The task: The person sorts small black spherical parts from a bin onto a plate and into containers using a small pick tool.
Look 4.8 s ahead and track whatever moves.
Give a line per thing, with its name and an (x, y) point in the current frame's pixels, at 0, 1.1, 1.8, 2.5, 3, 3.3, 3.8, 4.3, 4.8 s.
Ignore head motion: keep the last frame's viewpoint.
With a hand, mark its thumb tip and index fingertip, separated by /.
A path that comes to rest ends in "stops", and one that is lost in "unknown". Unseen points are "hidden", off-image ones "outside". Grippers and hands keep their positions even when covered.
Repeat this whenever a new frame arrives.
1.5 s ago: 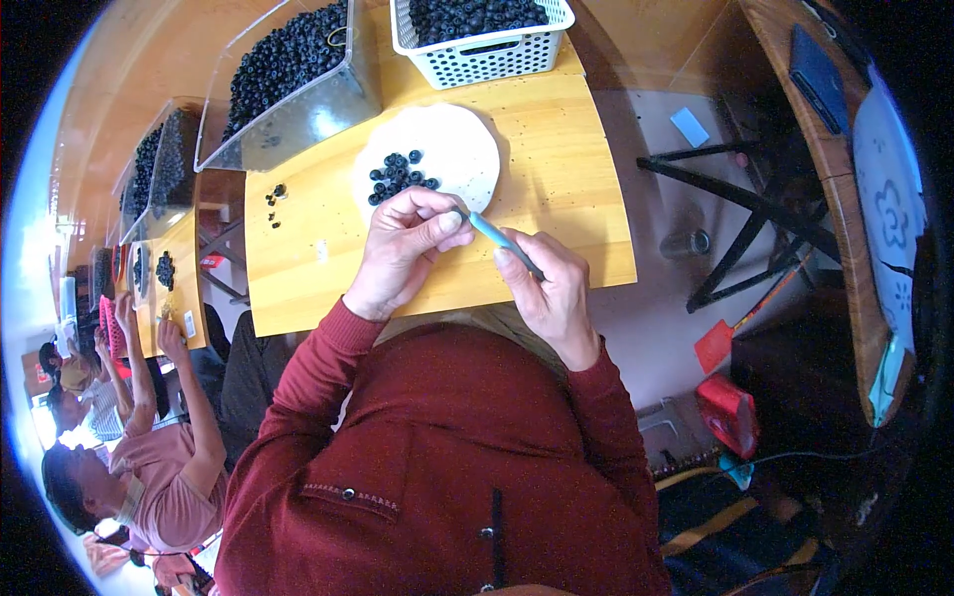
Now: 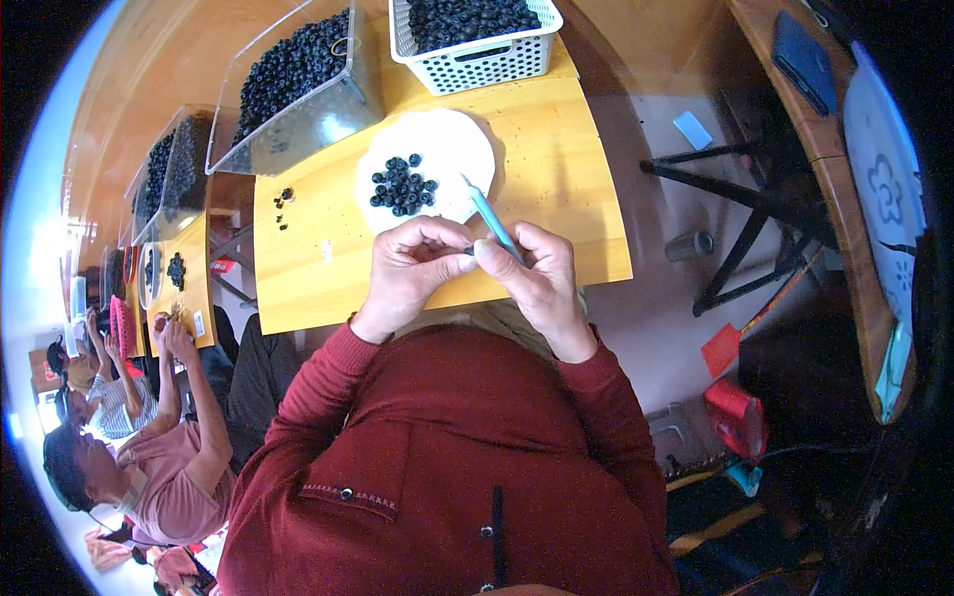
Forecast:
teal craft knife: (493, 222) (527, 219) (525, 220) (524, 221) (519, 225) (503, 203) (452, 179) (467, 175) (471, 179)
small black bead: hidden hidden (427, 156) (442, 166) (446, 179) (437, 178) (431, 212) (438, 218) (439, 212)
left hand: (469, 258)/(463, 242) (425, 114)/(425, 101) (425, 167)/(430, 150) (434, 175)/(441, 161) (431, 180)/(445, 165) (419, 181)/(432, 168) (420, 211)/(432, 198) (426, 218)/(437, 205) (421, 212)/(436, 202)
right hand: (482, 245)/(484, 256) (518, 246)/(511, 248) (516, 248)/(508, 253) (512, 243)/(506, 248) (506, 240)/(502, 246) (499, 223)/(493, 231) (439, 205)/(442, 210) (446, 212)/(448, 214) (456, 214)/(451, 210)

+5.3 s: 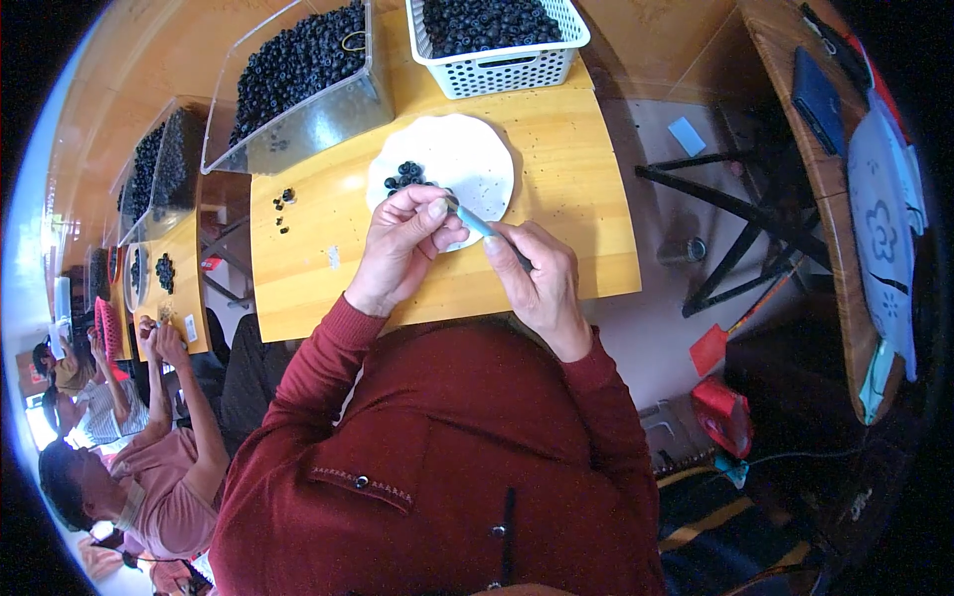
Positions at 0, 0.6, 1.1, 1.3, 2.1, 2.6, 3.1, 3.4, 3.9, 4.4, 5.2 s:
teal craft knife: (489, 234) (512, 222) (501, 226) (512, 217) (530, 211) (530, 210) (530, 212) (530, 213) (520, 211) (505, 207) (498, 234)
small black bead: (450, 204) (449, 232) (460, 222) (471, 231) hidden hidden hidden hidden hidden hidden hidden
small black bead: hidden hidden hidden hidden hidden hidden (459, 182) (457, 187) (476, 217) (481, 234) (460, 206)
left hand: (432, 205)/(442, 196) (434, 240)/(443, 226) (443, 221)/(459, 205) (458, 229)/(472, 214) (472, 68)/(465, 49) (444, 196)/(449, 186) (454, 195)/(461, 184) (453, 198)/(455, 181) (461, 220)/(471, 204) (467, 236)/(474, 223) (444, 210)/(451, 198)
right hand: (492, 240)/(492, 228) (513, 231)/(513, 222) (508, 238)/(501, 237) (517, 232)/(508, 231) (535, 225)/(518, 224) (536, 229)/(520, 225) (534, 230)/(520, 226) (534, 232)/(519, 229) (514, 228)/(507, 226) (494, 233)/(488, 228) (500, 246)/(499, 232)

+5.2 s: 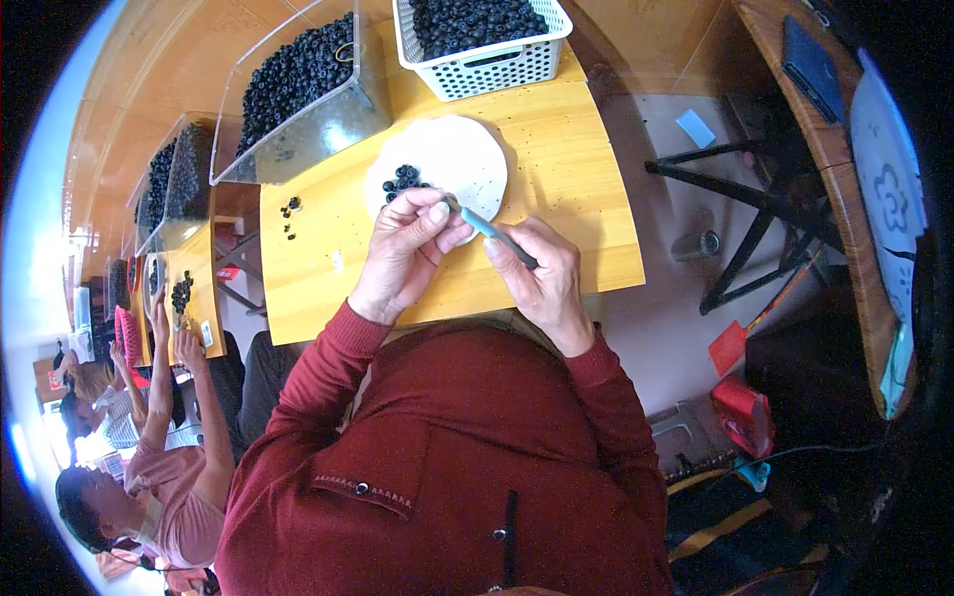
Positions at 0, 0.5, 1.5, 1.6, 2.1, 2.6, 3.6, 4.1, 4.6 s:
teal craft knife: (490, 231) (502, 223) (519, 216) (522, 216) (525, 212) (531, 213) stops
small black bead: (450, 204) (443, 234) hidden hidden hidden hidden hidden hidden hidden
left hand: (434, 209)/(442, 197) (432, 229)/(436, 217) (456, 94)/(451, 87) (454, 33)/(446, 20) (416, 177)/(420, 162) (444, 231)/(443, 178) (464, 200)/(451, 174) (443, 202)/(448, 181) (450, 203)/(456, 186)
right hand: (491, 242)/(493, 229) (501, 237)/(503, 231) (524, 230)/(516, 228) (524, 230)/(516, 226) (529, 230)/(521, 226) stops

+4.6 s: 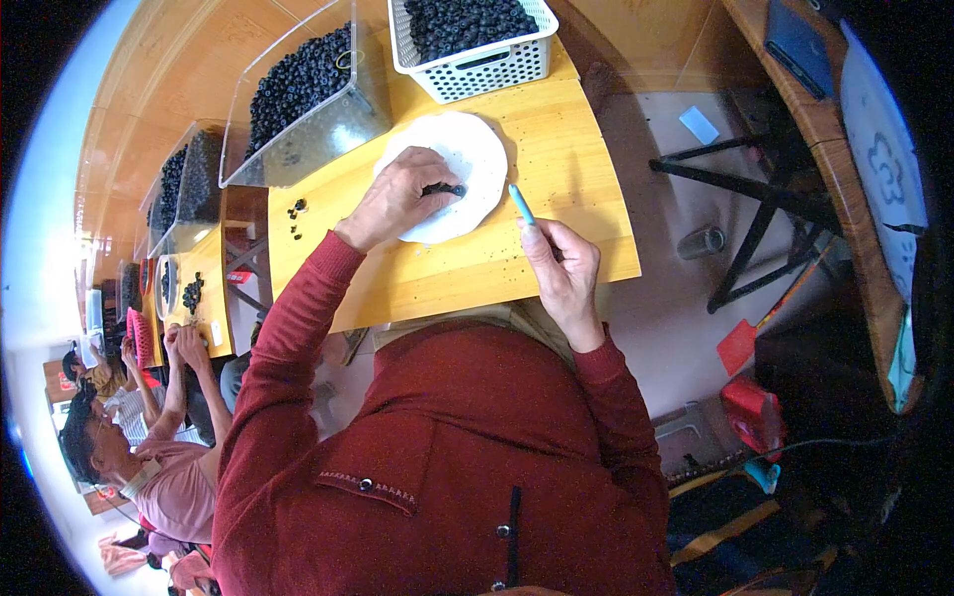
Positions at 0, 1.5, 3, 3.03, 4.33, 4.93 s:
teal craft knife: (525, 210) (481, 188) (490, 199) (489, 202) (484, 233) (503, 220)
small black bead: hidden (462, 220) (461, 211) (459, 210) (432, 212) (434, 212)
left hand: (448, 201)/(454, 185) (467, 233)/(467, 215) (446, 209)/(452, 202) (444, 209)/(450, 201) (417, 217)/(424, 214) (417, 215)/(428, 207)
right hand: (524, 230)/(518, 226) (470, 213)/(470, 216) (481, 215)/(476, 209) (485, 218)/(481, 213) (495, 234)/(496, 226) (509, 230)/(506, 227)

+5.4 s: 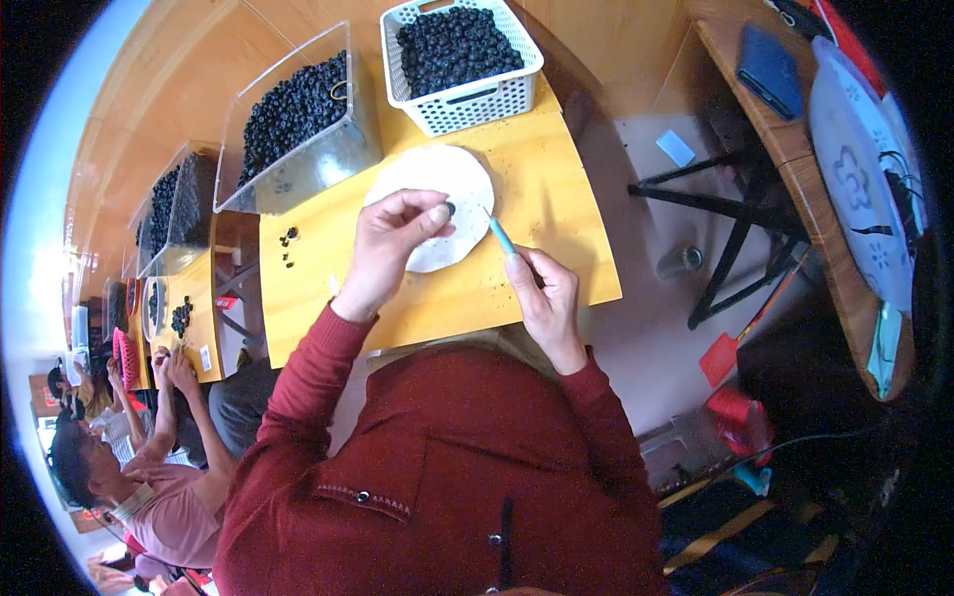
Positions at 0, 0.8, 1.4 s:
left hand: (435, 207)/(443, 198) (428, 231)/(438, 219) (433, 229)/(446, 218)

